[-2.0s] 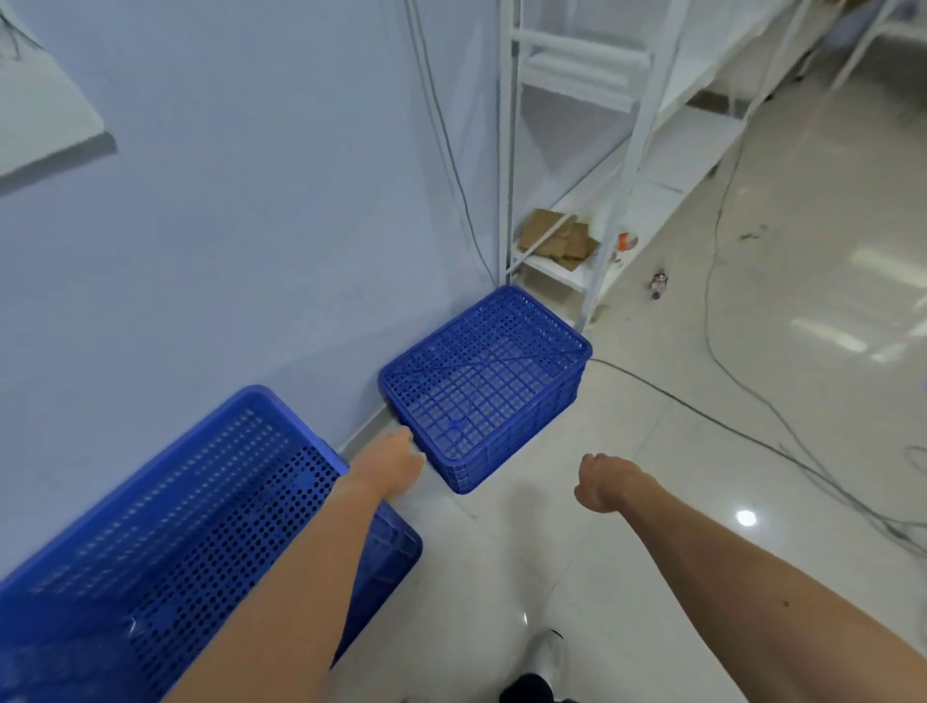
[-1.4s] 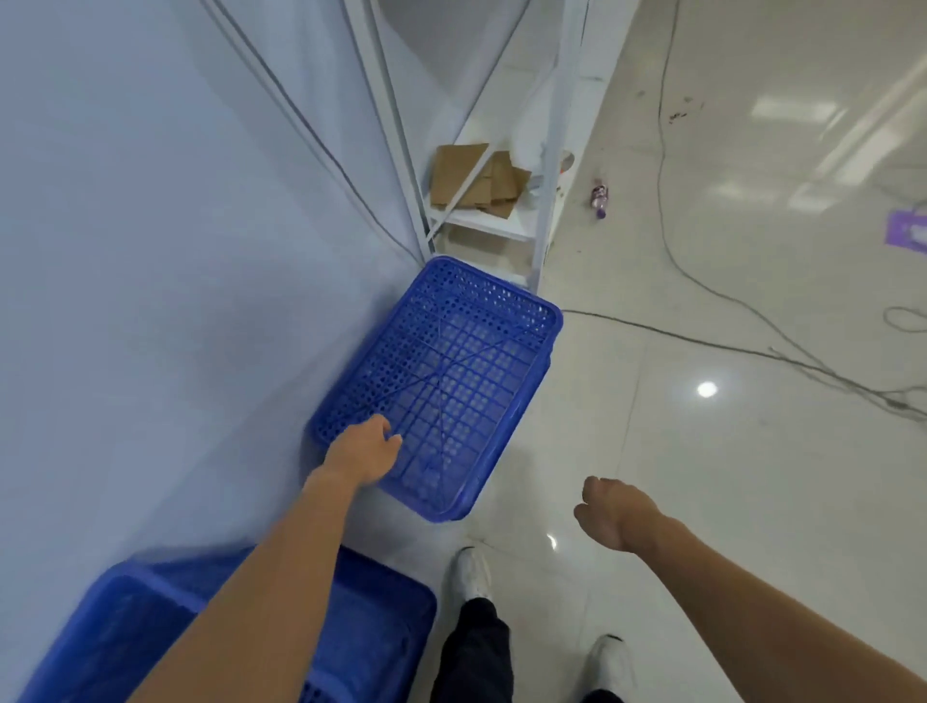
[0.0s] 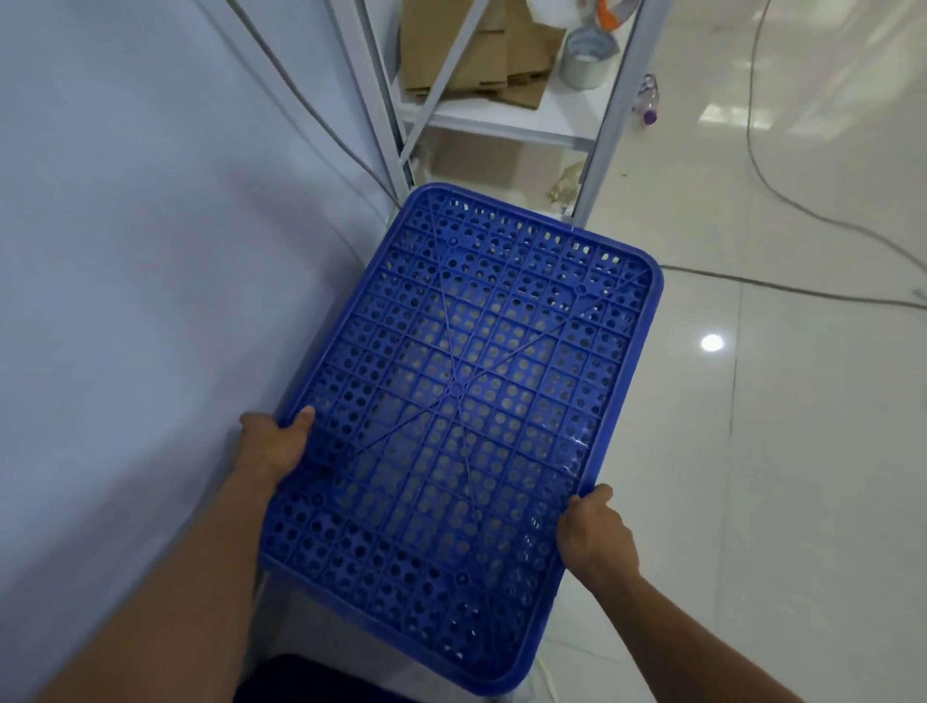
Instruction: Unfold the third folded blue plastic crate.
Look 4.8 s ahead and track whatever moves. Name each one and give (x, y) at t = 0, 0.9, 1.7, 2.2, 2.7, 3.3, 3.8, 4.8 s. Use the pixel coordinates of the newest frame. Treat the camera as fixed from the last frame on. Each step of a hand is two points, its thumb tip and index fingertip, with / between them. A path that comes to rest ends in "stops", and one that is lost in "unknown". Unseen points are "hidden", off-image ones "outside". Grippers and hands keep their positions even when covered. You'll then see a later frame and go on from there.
blue perforated plastic crate: (461, 420) (774, 524) outside outside outside outside (807, 544) outside
left hand: (314, 409)/(262, 423) (630, 542)/(589, 572) (860, 655)/(846, 665) outside outside outside (679, 643)/(619, 632) outside
right hand: (578, 507)/(591, 510) outside outside outside outside outside outside outside

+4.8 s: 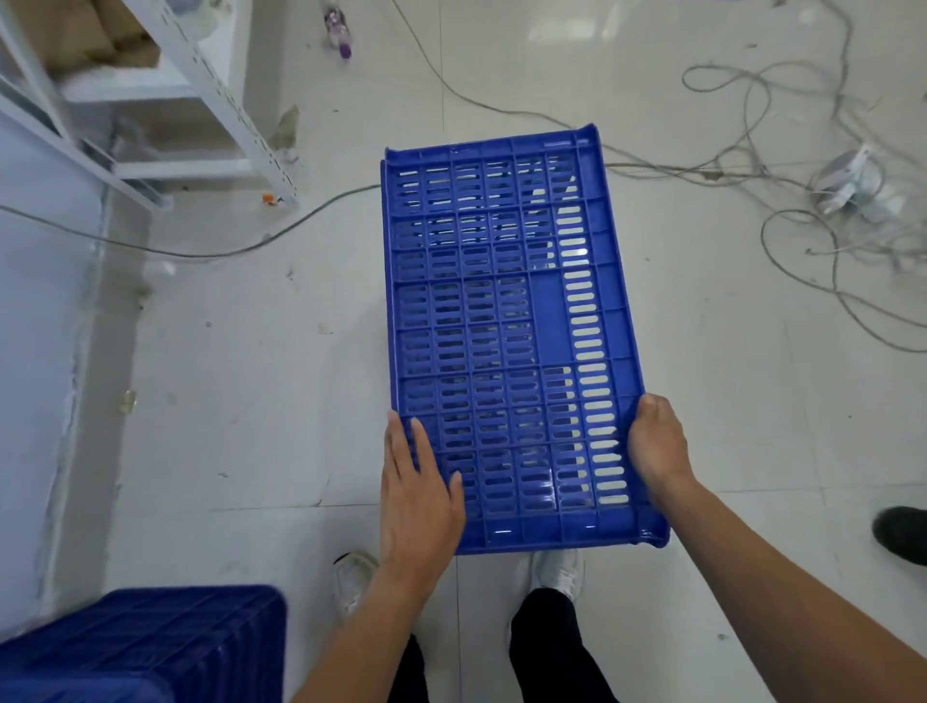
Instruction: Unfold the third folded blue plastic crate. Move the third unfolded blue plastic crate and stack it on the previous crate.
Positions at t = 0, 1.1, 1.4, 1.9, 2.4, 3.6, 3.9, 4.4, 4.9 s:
blue perforated plastic crate: (514, 341) (327, 356) (286, 361) (298, 390) (309, 392) (377, 496) outside hidden hidden
left hand: (455, 466)/(408, 422) (263, 455)/(263, 425) (235, 472)/(218, 448) (198, 504)/(188, 498) (185, 444)/(184, 464) outside outside unknown
right hand: (651, 393)/(627, 405) (318, 378)/(341, 379) (208, 394)/(242, 398) (420, 370)/(440, 369) (421, 352)/(440, 337) (623, 302)/(646, 318) (733, 263)/(772, 294) unknown

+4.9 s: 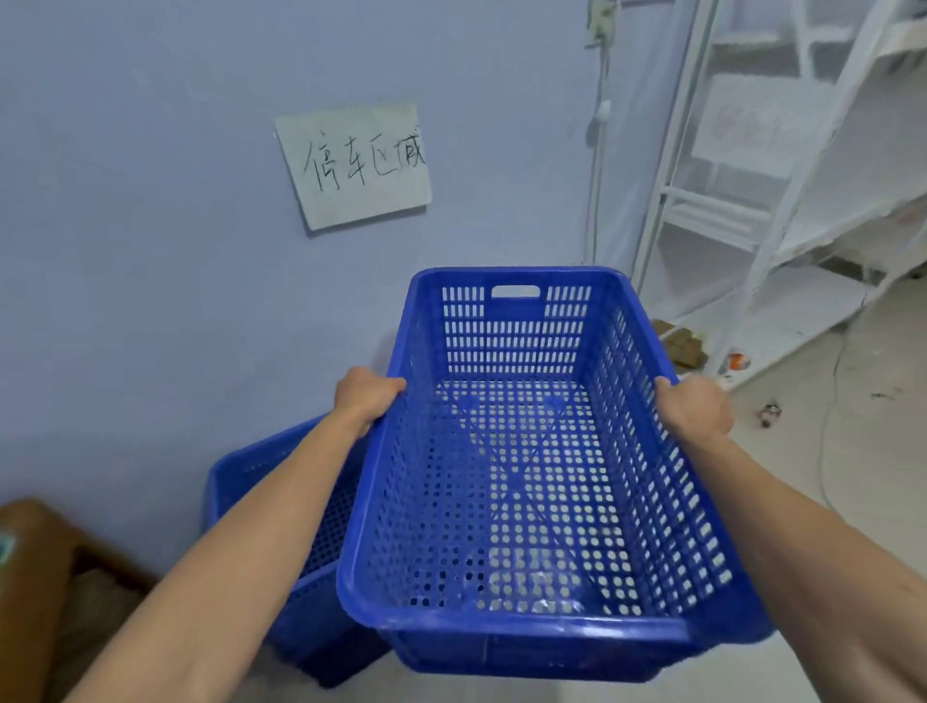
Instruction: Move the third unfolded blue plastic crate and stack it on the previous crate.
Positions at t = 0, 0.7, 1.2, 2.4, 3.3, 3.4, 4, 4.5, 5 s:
blue perforated plastic crate: (533, 467) (377, 495) (358, 484) (352, 460) (310, 456) (312, 450) (323, 412) (321, 402) (321, 403)
left hand: (405, 385)/(394, 396) (214, 462)/(210, 486) (196, 516)/(202, 540) (252, 513)/(222, 525) (287, 518)/(243, 532) (300, 505)/(257, 522) (311, 463)/(289, 466) (318, 448)/(293, 462) (244, 499)/(229, 498)
right hand: (664, 379)/(681, 402) (464, 365)/(481, 376) (384, 351)/(393, 355) (291, 554)/(301, 515) (346, 522)/(374, 518) (355, 500)/(388, 498) (392, 445)/(411, 430) (391, 427)/(412, 413) (393, 425)/(411, 409)

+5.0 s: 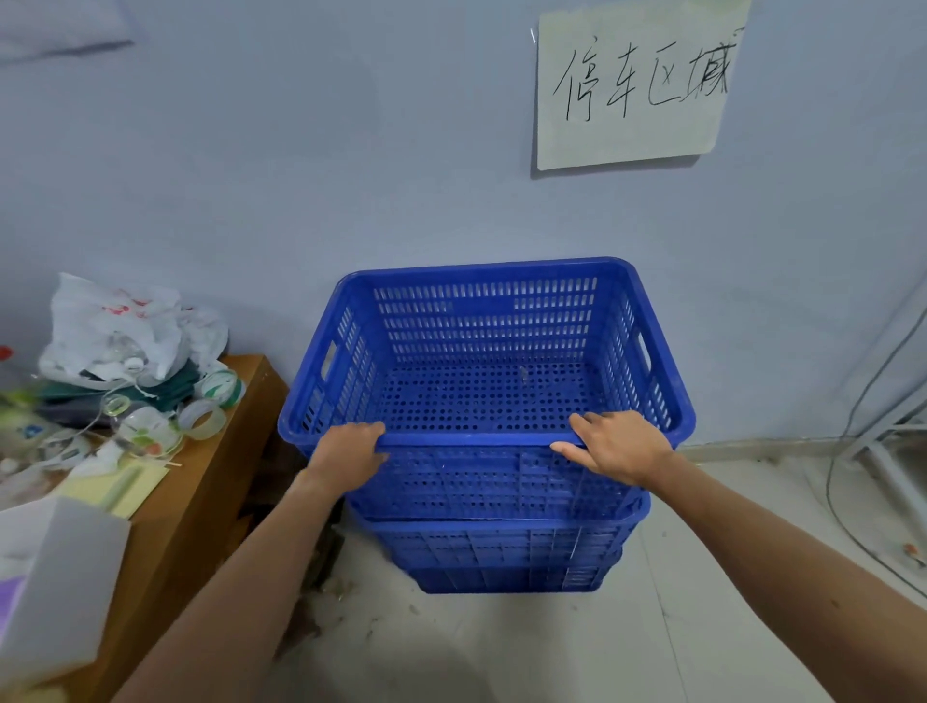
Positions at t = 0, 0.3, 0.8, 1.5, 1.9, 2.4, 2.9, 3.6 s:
blue perforated plastic crate: (487, 384) (490, 389) (481, 393) (483, 391) (485, 392) (485, 392) (489, 391) (507, 405)
left hand: (391, 452)/(380, 442) (378, 454)/(373, 450) (374, 449)/(371, 438) (385, 453)/(380, 443) (384, 461)/(385, 441) (399, 489)/(382, 447) (418, 493)/(384, 436) (453, 531)/(421, 458)
right hand: (557, 443)/(584, 426) (568, 443)/(597, 426) (562, 444)/(593, 428) (572, 441)/(603, 430) (574, 440)/(610, 441) (573, 448)/(613, 448) (573, 445)/(608, 446) (594, 490)/(612, 417)

